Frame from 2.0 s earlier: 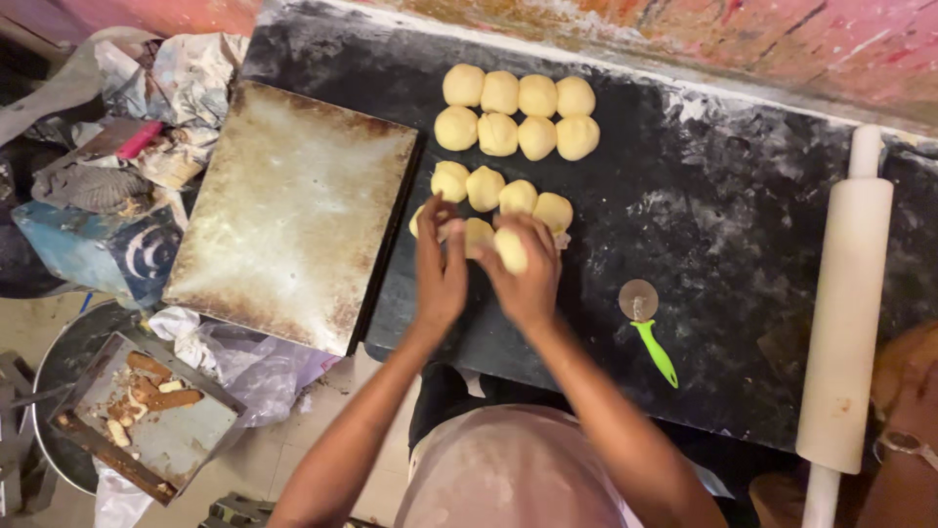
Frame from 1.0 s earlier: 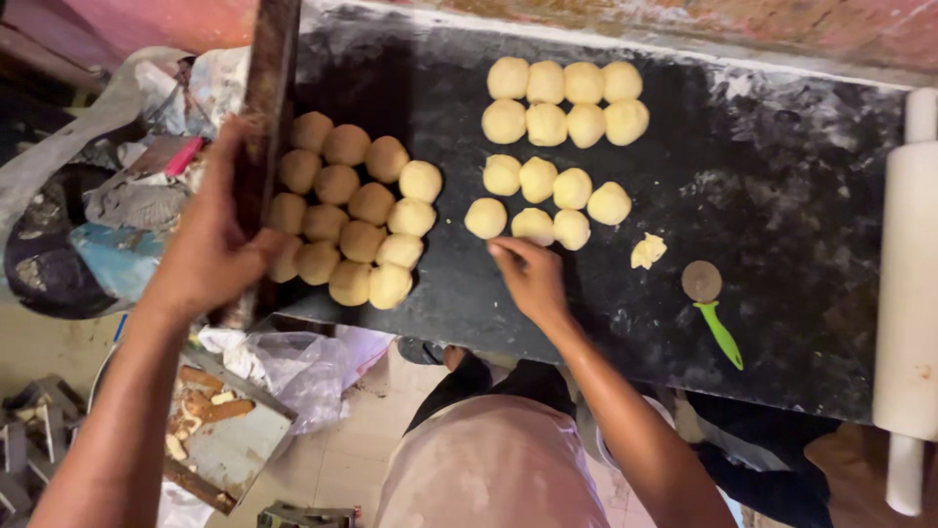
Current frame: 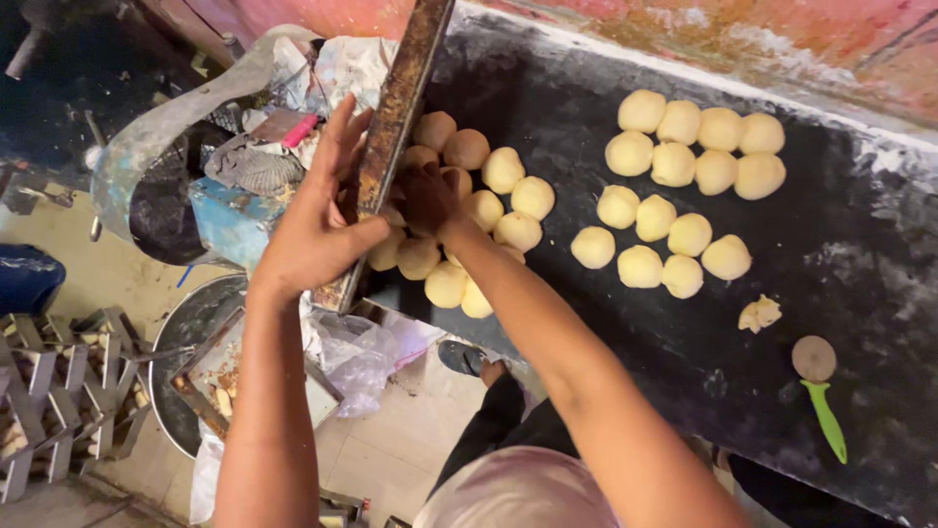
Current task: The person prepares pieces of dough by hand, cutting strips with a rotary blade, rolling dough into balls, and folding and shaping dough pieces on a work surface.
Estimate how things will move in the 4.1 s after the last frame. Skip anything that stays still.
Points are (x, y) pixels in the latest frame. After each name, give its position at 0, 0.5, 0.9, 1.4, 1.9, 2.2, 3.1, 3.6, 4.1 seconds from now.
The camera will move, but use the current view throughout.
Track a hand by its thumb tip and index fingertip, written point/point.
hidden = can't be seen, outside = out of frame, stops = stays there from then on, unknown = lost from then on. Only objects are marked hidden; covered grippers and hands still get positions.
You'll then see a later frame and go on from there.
metal baking tray: (388, 147) (441, 182) (445, 220) stops
dough ball: hidden (546, 268) (660, 364) (677, 352) (607, 269) (735, 356) (694, 393) (691, 316) (691, 316)
small dough piece: hidden hidden hidden hidden (849, 375) (877, 343) (877, 343) (770, 313) (805, 311)
left hand: (383, 231)/(348, 96) (495, 288)/(503, 187) (580, 329)/(585, 272) (702, 351)/(690, 335) (611, 271)/(604, 250) (716, 317)/(742, 327) (637, 310)/(715, 291) (624, 293)/(623, 271) (703, 203)/(736, 184)
right hand: (398, 198)/(393, 180) (567, 267)/(556, 248) (653, 376)/(687, 339) (691, 366)/(706, 367) (853, 410)/(827, 373) (739, 357)/(757, 325) (692, 380)/(700, 366) (770, 323)/(775, 293) (828, 316)/(839, 307)

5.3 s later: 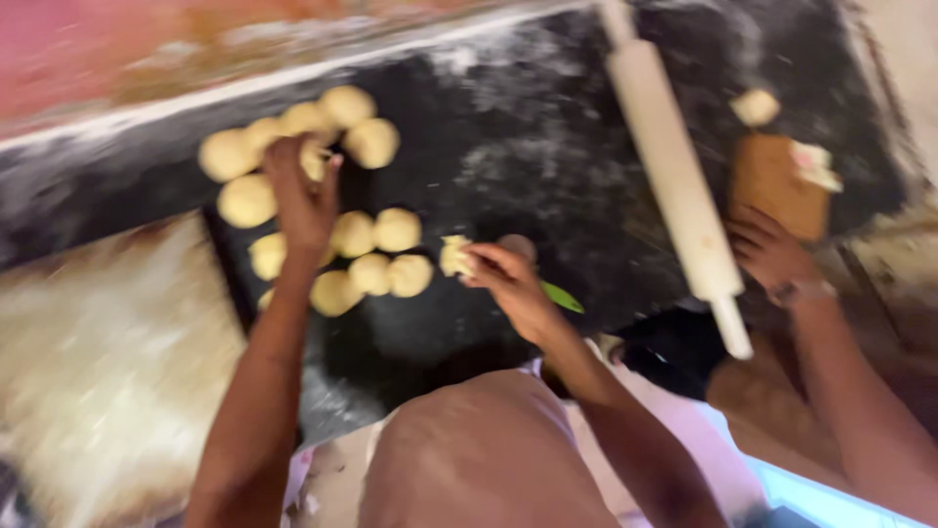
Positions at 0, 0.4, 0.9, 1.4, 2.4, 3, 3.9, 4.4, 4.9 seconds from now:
dough ball: (277, 178) (277, 178) (298, 176) (267, 240) (253, 219) (267, 177) stops
dough ball: (265, 136) (265, 136) (265, 136) (265, 136) (265, 136) (264, 125) (350, 278) (386, 279) (266, 260)
left hand: (351, 171)/(308, 136) (369, 194)/(339, 138) (317, 199)/(296, 155) (250, 243)/(265, 205) (277, 215)/(273, 193) (277, 147)/(250, 100) (341, 263)/(340, 246) (329, 242)/(390, 218) (187, 279)/(231, 222)
right hand: (467, 269)/(458, 262) (475, 250)/(467, 242) (504, 244)/(492, 238) (396, 272)/(390, 245) (451, 304)/(442, 294) (449, 233)/(447, 217) (355, 272)/(355, 208) (372, 300)/(373, 248) (240, 271)/(210, 246)

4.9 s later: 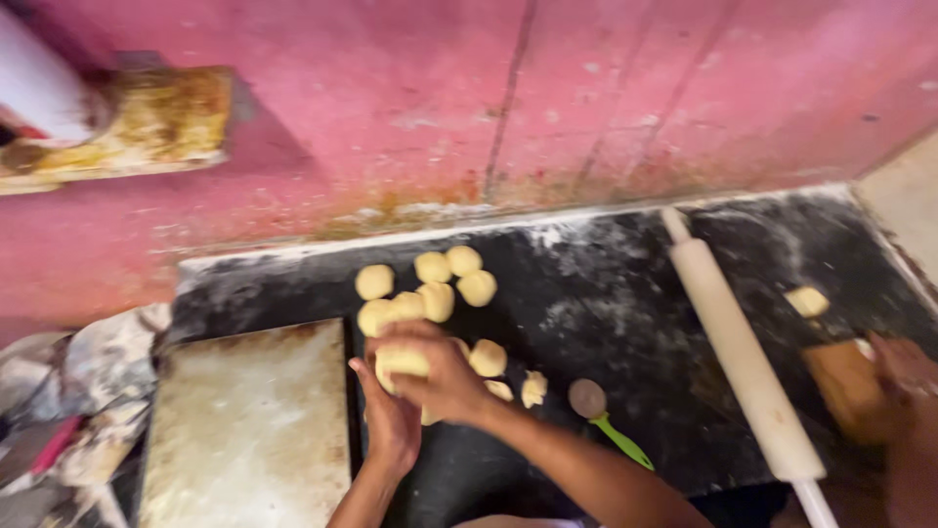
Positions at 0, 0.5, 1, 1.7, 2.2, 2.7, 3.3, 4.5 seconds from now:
dough ball: (400, 365) (404, 271) stops
ragged dough scrap: (533, 389) (533, 389) (533, 376) (431, 335) hidden hidden hidden hidden
small dough pinch: hidden hidden hidden (284, 392) (330, 433) (381, 425) (348, 433) hidden
left hand: (354, 363)/(386, 332) (376, 324)/(370, 309) (463, 276)/(456, 250) (298, 389)/(296, 378) (333, 435)/(331, 419) (375, 422)/(381, 411) (337, 436)/(336, 423) (407, 409)/(385, 389)
right hand: (396, 362)/(384, 340) (498, 332)/(497, 321) (534, 387)/(535, 370) (430, 351)/(430, 333) (387, 370)/(405, 329) (384, 437)/(380, 428) (369, 380)/(360, 343) (507, 439)/(505, 398)

